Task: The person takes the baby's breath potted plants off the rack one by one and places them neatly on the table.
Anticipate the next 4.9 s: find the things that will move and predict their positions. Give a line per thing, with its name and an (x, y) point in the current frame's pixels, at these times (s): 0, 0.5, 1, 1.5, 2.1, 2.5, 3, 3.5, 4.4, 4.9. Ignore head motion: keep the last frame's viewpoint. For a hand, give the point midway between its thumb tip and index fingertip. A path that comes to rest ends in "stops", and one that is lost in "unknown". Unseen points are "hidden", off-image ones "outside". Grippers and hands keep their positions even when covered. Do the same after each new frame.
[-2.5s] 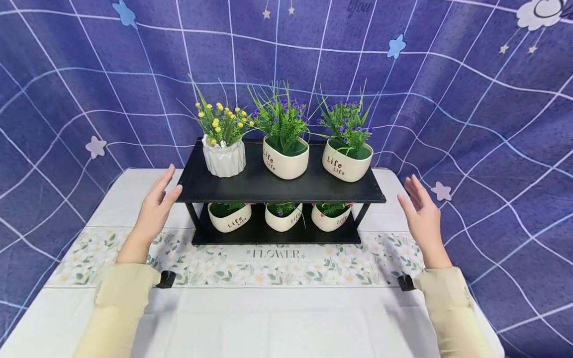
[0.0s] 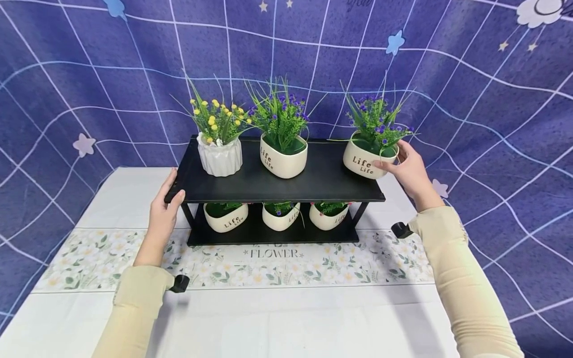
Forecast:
purple-flowered plant in cream "Life" pot: (372, 147) (384, 147) (392, 143) (393, 148) (393, 164) (387, 173) (383, 181) stops
right hand: (375, 149) (388, 150) (393, 149) (396, 154) (395, 169) (388, 177) (387, 187) (387, 193) stops

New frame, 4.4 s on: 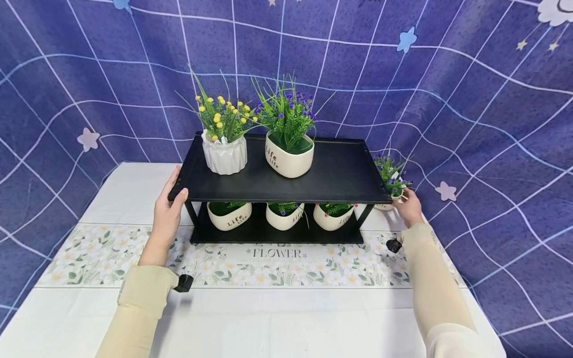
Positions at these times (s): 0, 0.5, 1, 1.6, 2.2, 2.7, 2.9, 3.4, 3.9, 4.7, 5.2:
right hand: (390, 194) (392, 193) (392, 190) (408, 180) (400, 153) (355, 146) (339, 149) (312, 151) (300, 151) (294, 151) (293, 148)

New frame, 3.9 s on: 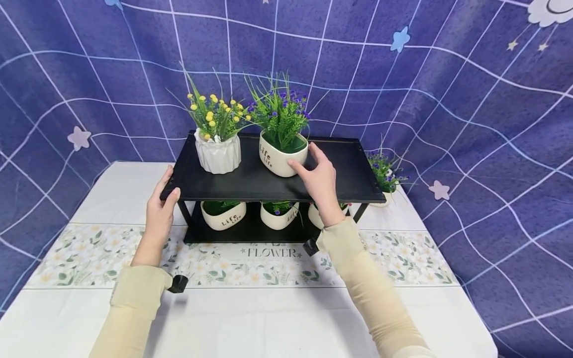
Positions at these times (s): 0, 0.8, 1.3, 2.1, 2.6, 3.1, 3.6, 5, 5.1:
purple-flowered plant in cream "Life" pot: (283, 140) (283, 140) (283, 139) (287, 141) (293, 143) (304, 141) (329, 139) (376, 143) (379, 145)
right hand: (294, 150) (288, 150) (287, 147) (290, 149) (297, 151) (307, 149) (333, 150) (381, 156) (383, 157)

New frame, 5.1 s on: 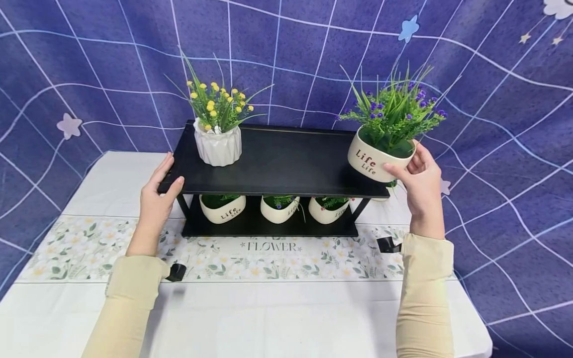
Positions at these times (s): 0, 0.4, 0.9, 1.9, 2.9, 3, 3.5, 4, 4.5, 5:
purple-flowered plant in cream "Life" pot: (385, 139) (398, 143) (417, 153) (424, 166) (420, 182) (418, 184) (408, 193) (403, 197) (400, 204) (397, 207)
right hand: (390, 152) (403, 157) (421, 166) (430, 178) (426, 192) (425, 194) (415, 201) (409, 207) (406, 213) (402, 215)

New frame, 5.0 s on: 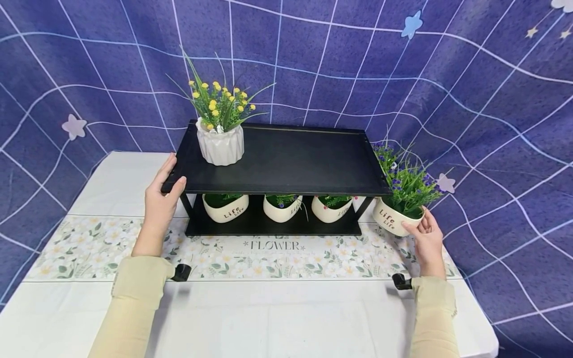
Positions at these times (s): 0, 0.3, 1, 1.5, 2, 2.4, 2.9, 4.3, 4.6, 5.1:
purple-flowered plant in cream "Life" pot: (401, 206) (398, 209) (398, 212) (398, 214) (395, 210) (392, 207) (391, 205) stops
right hand: (406, 214) (404, 217) (402, 220) (400, 224) (400, 221) (398, 217) (396, 213) (404, 205) (416, 197) (421, 176)

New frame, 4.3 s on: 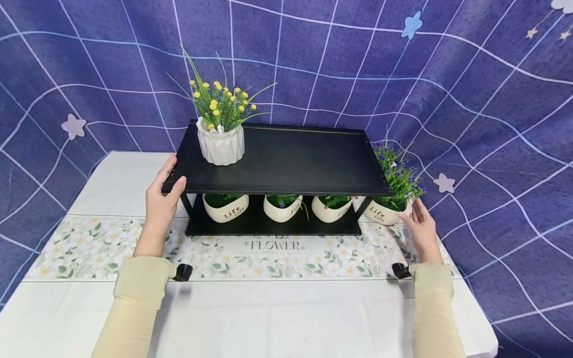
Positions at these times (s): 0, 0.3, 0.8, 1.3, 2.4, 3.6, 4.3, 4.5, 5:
right hand: (404, 205) (416, 197) (421, 176) (403, 159) (330, 139) (272, 139) (244, 134) (238, 132) (229, 129)

